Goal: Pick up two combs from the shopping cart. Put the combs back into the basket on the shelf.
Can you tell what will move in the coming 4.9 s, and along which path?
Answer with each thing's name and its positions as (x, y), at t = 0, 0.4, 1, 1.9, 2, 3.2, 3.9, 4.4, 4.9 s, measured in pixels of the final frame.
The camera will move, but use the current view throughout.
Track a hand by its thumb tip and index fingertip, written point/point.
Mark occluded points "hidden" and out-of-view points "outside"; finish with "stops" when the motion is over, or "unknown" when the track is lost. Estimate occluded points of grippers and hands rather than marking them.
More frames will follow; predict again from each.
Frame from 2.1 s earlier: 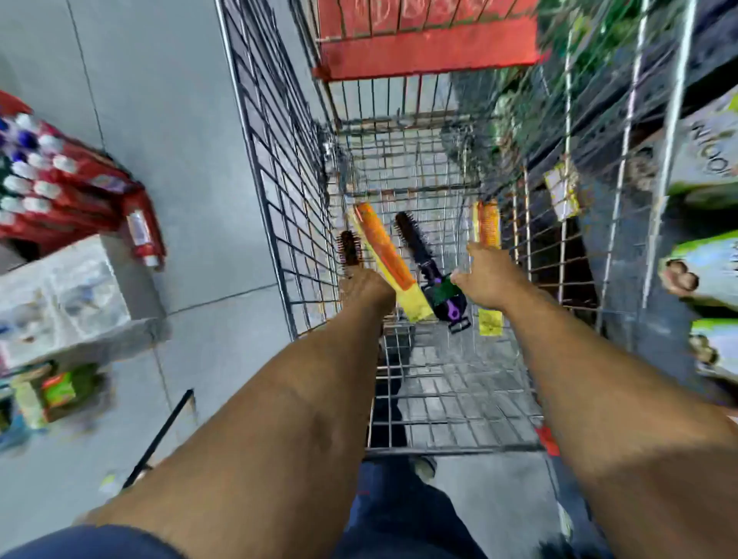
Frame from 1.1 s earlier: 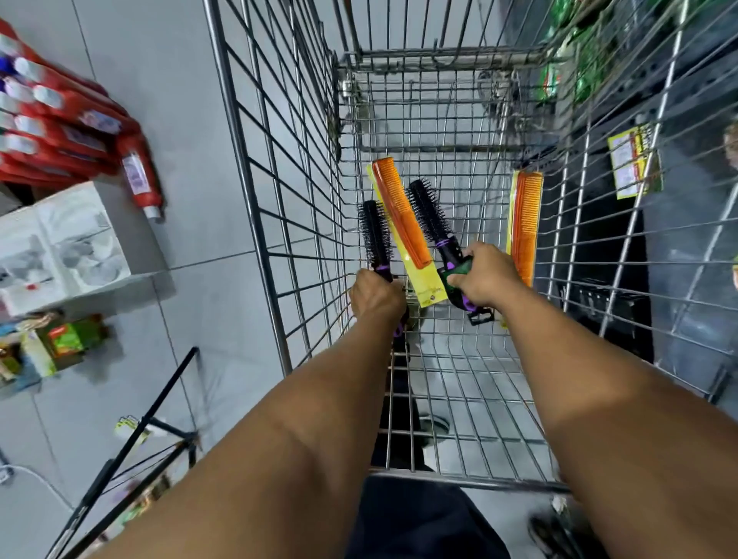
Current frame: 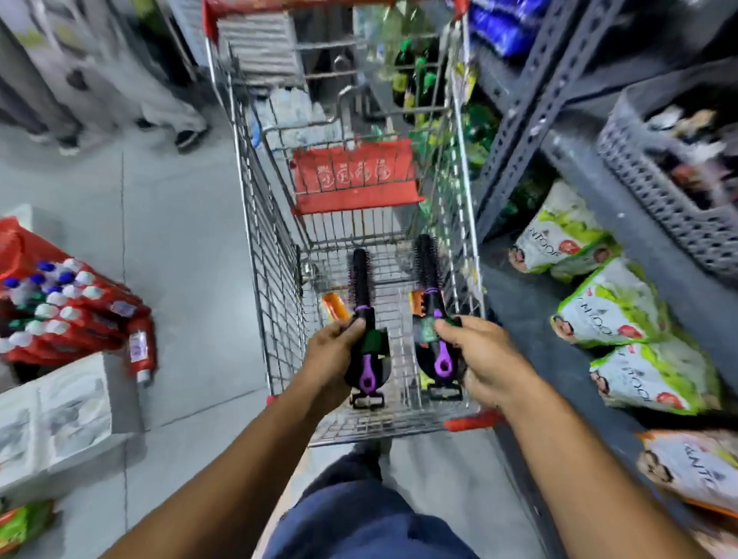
black and purple round hairbrush: (364, 324) (531, 402) outside outside outside hidden hidden hidden hidden
black and purple round hairbrush: (434, 313) outside hidden outside outside hidden hidden hidden hidden
left hand: (368, 324)/(377, 329) (544, 433)/(577, 419) outside outside outside (348, 301)/(333, 268) (340, 332)/(325, 337) (353, 332)/(342, 341) (357, 335)/(338, 339)
right hand: (435, 327)/(430, 328) (734, 490)/(691, 461) outside outside outside (439, 306)/(451, 267) (405, 325)/(422, 321) (411, 336)/(424, 331) (421, 328)/(430, 328)

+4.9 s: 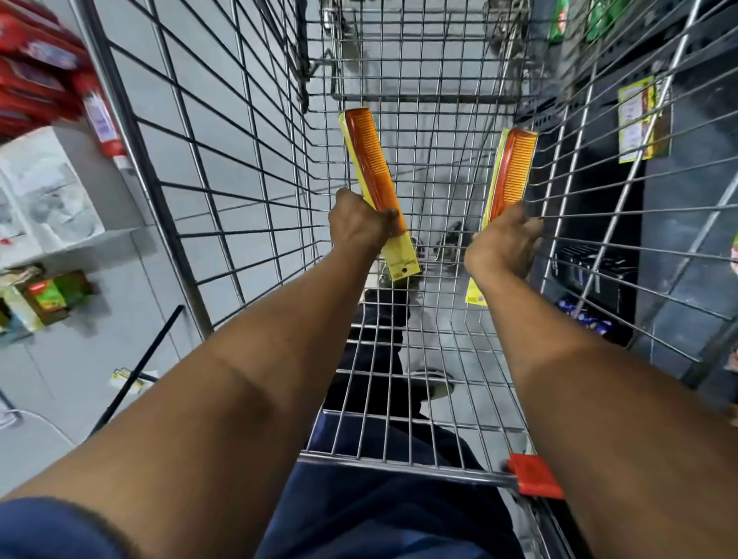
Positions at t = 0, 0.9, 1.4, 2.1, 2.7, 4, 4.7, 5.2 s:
orange comb on yellow card: (379, 194) (371, 191) (397, 205) (602, 318) outside outside outside outside
orange comb on yellow card: (500, 214) (483, 222) (532, 265) outside outside outside outside outside
left hand: (396, 206)/(364, 202) (376, 236)/(376, 219) (389, 318)/(404, 325) outside unknown
right hand: (507, 214)/(521, 211) (495, 253)/(484, 233) (553, 316)/(540, 282) outside unknown

